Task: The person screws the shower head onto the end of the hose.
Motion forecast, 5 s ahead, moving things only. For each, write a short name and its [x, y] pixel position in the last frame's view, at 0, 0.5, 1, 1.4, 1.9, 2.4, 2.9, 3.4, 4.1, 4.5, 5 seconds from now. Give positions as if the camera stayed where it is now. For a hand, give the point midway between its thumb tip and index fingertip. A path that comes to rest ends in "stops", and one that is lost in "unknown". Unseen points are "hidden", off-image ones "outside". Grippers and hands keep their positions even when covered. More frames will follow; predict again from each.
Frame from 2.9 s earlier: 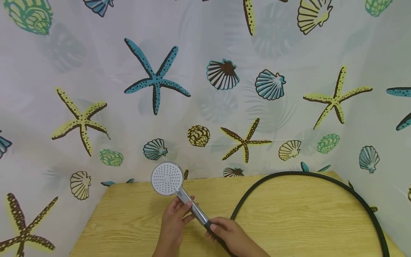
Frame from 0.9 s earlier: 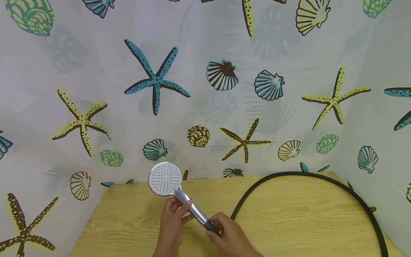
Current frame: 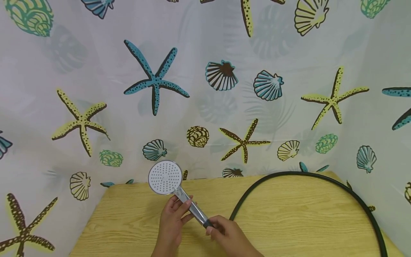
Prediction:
chrome handheld shower head: [174, 188] [175, 187] [175, 187] [175, 188] [176, 187] [176, 186] [178, 187] [177, 187] [170, 186] [167, 187] [165, 187]
left hand: [179, 189] [180, 187] [179, 187] [180, 188] [180, 188] [180, 188] [181, 188] [180, 187] [175, 185] [172, 185] [169, 185]
right hand: [196, 216] [197, 216] [196, 216] [196, 217] [196, 218] [195, 218] [196, 220] [196, 220] [201, 221] [204, 226] [205, 227]

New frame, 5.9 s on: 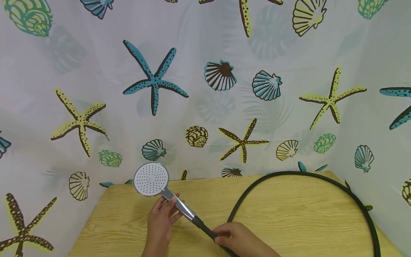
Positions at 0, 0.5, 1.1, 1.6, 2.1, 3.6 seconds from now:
chrome handheld shower head: [162, 189] [161, 192] [163, 197] [165, 200] [167, 203] [168, 206]
left hand: [167, 187] [166, 190] [166, 194] [166, 197] [166, 200] [168, 206]
right hand: [201, 227] [200, 228] [199, 231] [199, 233] [200, 235] [198, 238]

